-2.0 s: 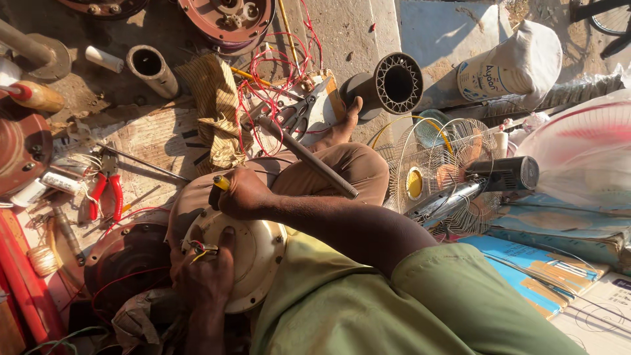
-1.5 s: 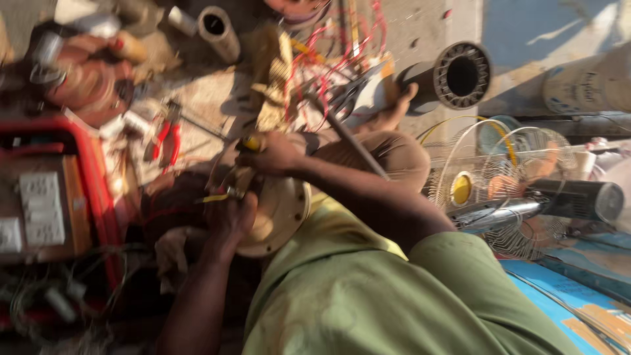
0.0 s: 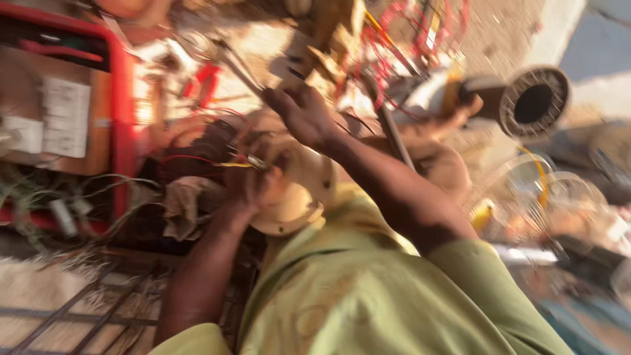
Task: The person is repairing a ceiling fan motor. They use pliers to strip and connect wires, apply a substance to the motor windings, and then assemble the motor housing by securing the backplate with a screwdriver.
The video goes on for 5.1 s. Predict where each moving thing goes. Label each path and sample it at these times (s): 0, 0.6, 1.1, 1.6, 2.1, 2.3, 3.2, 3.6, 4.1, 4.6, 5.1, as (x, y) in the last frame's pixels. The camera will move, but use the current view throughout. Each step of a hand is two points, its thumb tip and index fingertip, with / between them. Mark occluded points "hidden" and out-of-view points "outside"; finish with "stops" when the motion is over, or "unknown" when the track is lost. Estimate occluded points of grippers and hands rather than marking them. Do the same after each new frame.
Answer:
cream fan motor housing: (286, 185) (292, 174) (267, 116) (273, 75) (308, 60) (306, 48) (294, 54) (294, 54) (294, 54) (294, 54) (302, 57)
yellow-handled screwdriver: hidden hidden (357, 47) (400, 49) (478, 71) (458, 72) (351, 41) (364, 15) (379, 15) stops
striped tan cloth: (333, 44) (333, 44) (333, 44) (376, 32) (462, 57) (438, 51) (430, 29) stops
small metal screw: hidden hidden hidden hidden hidden hidden hidden hidden hidden (323, 65) (333, 13)
left hand: (292, 157)/(273, 127) (295, 148)/(281, 125) (270, 92)/(264, 70) (275, 33)/(253, 30) (317, 38)/(284, 1) (277, 41)/(260, 3) (176, 7)/(177, 6) (183, 1)/(183, 3) (228, 20)/(227, 22) (315, 64)/(299, 63) (269, 34)/(247, 32)
right hand: (278, 73)/(278, 86) (316, 86)/(324, 104) (334, 59)/(359, 27) (383, 59)/(382, 51) (456, 65)/(466, 58) (441, 73)/(462, 55) (350, 47)/(354, 32) (371, 23)/(374, 11) (337, 67)/(331, 61) (333, 70)/(328, 67) (338, 16)/(336, 9)

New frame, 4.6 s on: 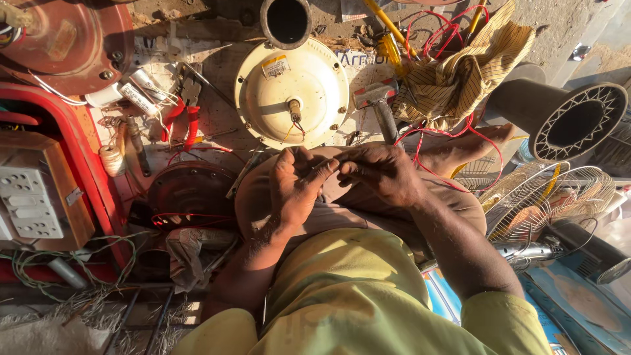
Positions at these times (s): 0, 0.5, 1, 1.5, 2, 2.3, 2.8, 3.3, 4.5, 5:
cream fan motor housing: (292, 94) (300, 94) (305, 90) (307, 89) (305, 84) (306, 84) (310, 93) (308, 94) (307, 88) (310, 79)
metal-handled hammer: (388, 128) (388, 128) (388, 128) (388, 128) (408, 179) (434, 180) (458, 149) (457, 152) (438, 180) hidden
small metal screw: (335, 160) (334, 67) (334, 62) hidden hidden hidden hidden hidden hidden hidden
left hand: (326, 162)/(307, 159) (265, 119)/(237, 113) (274, 122)/(243, 109) (277, 118)/(249, 110) (322, 119)/(248, 89) (324, 98)/(273, 45) (319, 110)/(288, 49) (320, 108)/(285, 47) (322, 108)/(283, 49) (266, 100)/(232, 66)
right hand: (348, 166)/(341, 158) (341, 72)/(337, 61) (337, 66)/(337, 58) (339, 65)/(342, 61) (382, 119)/(401, 105) (394, 133)/(398, 103) (382, 146)/(367, 126) (372, 166)/(351, 154) (388, 135)/(390, 115) (347, 82)/(350, 81)

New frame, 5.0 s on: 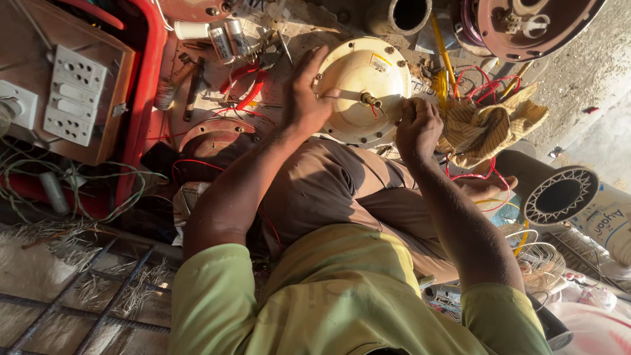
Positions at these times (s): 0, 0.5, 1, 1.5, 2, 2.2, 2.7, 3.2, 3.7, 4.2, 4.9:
small metal screw: hidden hidden hidden hidden hidden hidden (407, 156) (420, 136) (403, 122) (400, 120) hidden
left hand: (335, 90)/(323, 48) (241, 41)/(236, 29) (249, 51)/(249, 58) (260, 42)/(252, 47) (259, 51)/(260, 49) (310, 117)/(312, 118) (372, 127)/(370, 57) (381, 110)/(350, 53) (376, 114)/(372, 101) (371, 115)/(372, 84) (375, 115)/(369, 81)
right hand: (406, 103)/(408, 104) (401, 96)/(408, 104) (399, 104)/(406, 106) (419, 103)/(416, 109) (419, 125)/(416, 120) (375, 154)/(368, 146) (415, 167)/(410, 163) (425, 145)/(425, 138) (407, 129)/(407, 123) (400, 125)/(402, 118) (398, 122)/(401, 114)

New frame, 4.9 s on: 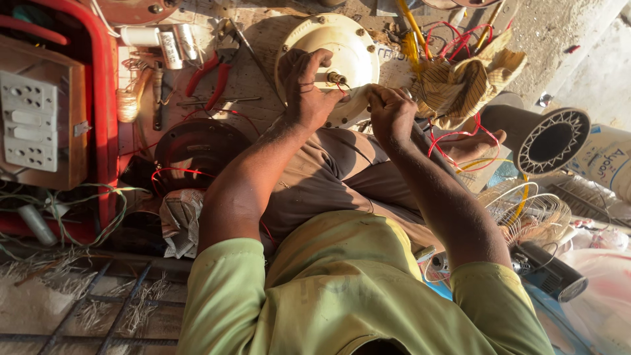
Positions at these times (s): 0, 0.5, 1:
left hand: (344, 90)/(330, 55) (269, 59)/(262, 43) (231, 25)/(223, 22)
right hand: (370, 93)/(372, 84) (364, 88)/(373, 96) (372, 82)/(377, 97)

